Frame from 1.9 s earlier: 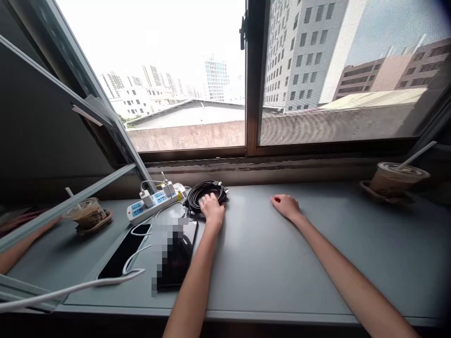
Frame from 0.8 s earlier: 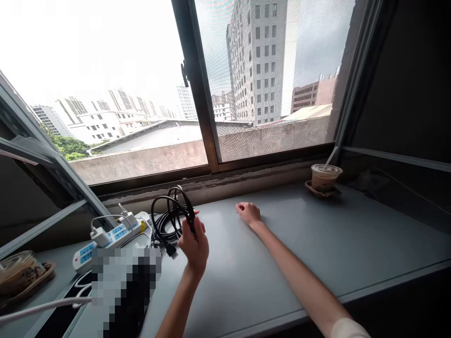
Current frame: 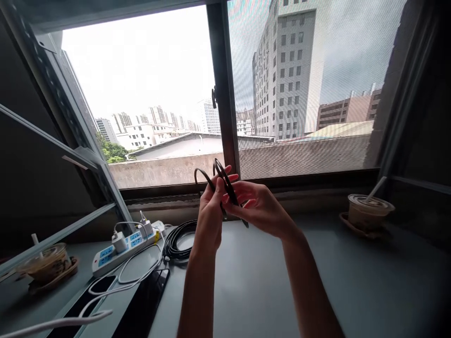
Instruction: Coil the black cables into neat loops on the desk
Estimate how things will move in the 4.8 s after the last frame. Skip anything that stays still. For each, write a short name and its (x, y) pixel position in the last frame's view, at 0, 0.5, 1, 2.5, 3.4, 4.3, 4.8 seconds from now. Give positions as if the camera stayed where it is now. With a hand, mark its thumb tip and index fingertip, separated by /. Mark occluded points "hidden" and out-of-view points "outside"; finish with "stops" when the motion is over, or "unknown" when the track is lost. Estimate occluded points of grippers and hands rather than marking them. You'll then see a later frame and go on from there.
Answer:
black HDMI cable: (222, 188) (227, 205) (231, 211) (230, 191) (247, 205) (244, 187) (249, 181)
left hand: (223, 178)/(229, 171) (200, 178)/(212, 180) (213, 178)/(221, 181) (155, 183)/(172, 223) (240, 202)/(229, 181) (228, 191)/(232, 203) (242, 196)/(253, 211)
right hand: (223, 205)/(220, 195) (222, 191)/(220, 186) (236, 192)/(232, 177) (275, 169)/(266, 170) (251, 188)/(246, 186) (245, 180)/(269, 205) (252, 185)/(276, 213)

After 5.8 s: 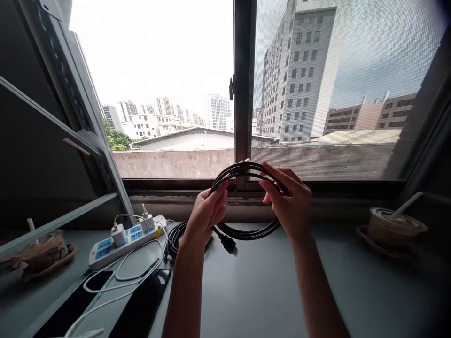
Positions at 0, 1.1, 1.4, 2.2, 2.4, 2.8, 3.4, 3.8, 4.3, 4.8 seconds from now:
black HDMI cable: (248, 200) (258, 203) (256, 209) (258, 219) (254, 216) (253, 220) (251, 219) (253, 202) (248, 207) (248, 238)
left hand: (231, 182)/(219, 203) (234, 192)/(234, 189) (243, 194)/(248, 196) (254, 189)/(240, 187) (243, 186)/(234, 183) (239, 184)/(234, 190) (243, 192)/(237, 187) (241, 197)/(237, 205) (232, 189)/(222, 186) (235, 228)/(234, 226)
right hand: (260, 182)/(262, 163) (279, 175)/(274, 168) (272, 178)/(271, 171) (266, 189)/(256, 182) (265, 187)/(252, 178) (252, 192)/(250, 186) (255, 186)/(253, 182) (269, 174)/(269, 169) (258, 187)/(257, 181) (255, 216)/(256, 215)

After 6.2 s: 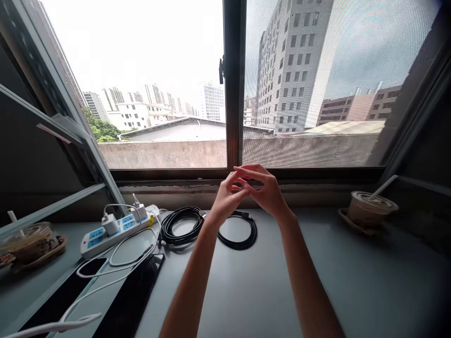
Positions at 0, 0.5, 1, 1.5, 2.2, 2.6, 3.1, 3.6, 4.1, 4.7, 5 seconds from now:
black HDMI cable: (183, 226) (183, 226) (183, 226) (180, 226) (165, 208) (152, 192) (189, 197) (200, 184) (209, 182) (252, 192) (257, 186)
left hand: (253, 183)/(254, 174) (241, 174)/(251, 179) (206, 185)/(205, 190) (205, 227)/(196, 229) (151, 186)/(162, 187) (167, 162)/(179, 169) (183, 158)/(188, 169) (138, 160)/(156, 194) (179, 154)/(184, 205) (248, 191)/(238, 180) (239, 188)/(226, 153)
right hand: (243, 182)/(233, 168) (248, 180)/(241, 170) (301, 154)/(272, 172) (300, 152)/(282, 155) (278, 155)/(266, 165) (207, 209)/(212, 205) (244, 173)/(244, 167) (320, 156)/(314, 151) (245, 170)/(243, 160) (250, 176)/(255, 156) (257, 178)/(265, 153)

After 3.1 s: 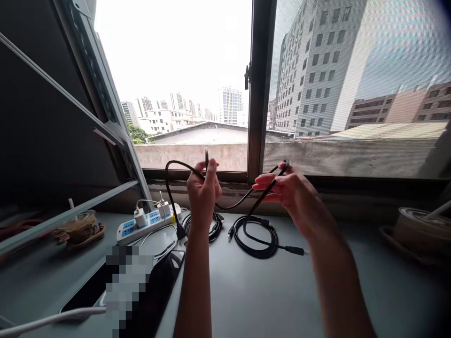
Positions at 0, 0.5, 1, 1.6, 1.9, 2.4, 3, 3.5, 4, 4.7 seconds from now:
black HDMI cable: (236, 197) (258, 185) (258, 185) (294, 198) (303, 192) (281, 214) (289, 187) (286, 171) (280, 169) (275, 190)
left hand: (214, 159)/(218, 170) (175, 160)/(188, 192) (215, 155)/(215, 204) (281, 196)/(268, 184) (268, 193)/(255, 156) (243, 170)/(241, 199) (264, 187)/(270, 207) (264, 178)/(270, 191) (246, 167)/(253, 169) (254, 175)/(246, 178)
right hand: (275, 177)/(273, 171) (369, 162)/(360, 157) (277, 174)/(271, 164) (280, 181)/(284, 160) (291, 183)/(299, 158) (270, 187)/(268, 167) (293, 169)/(305, 200) (310, 161)/(312, 198) (297, 158)/(293, 176) (277, 172)/(275, 159)

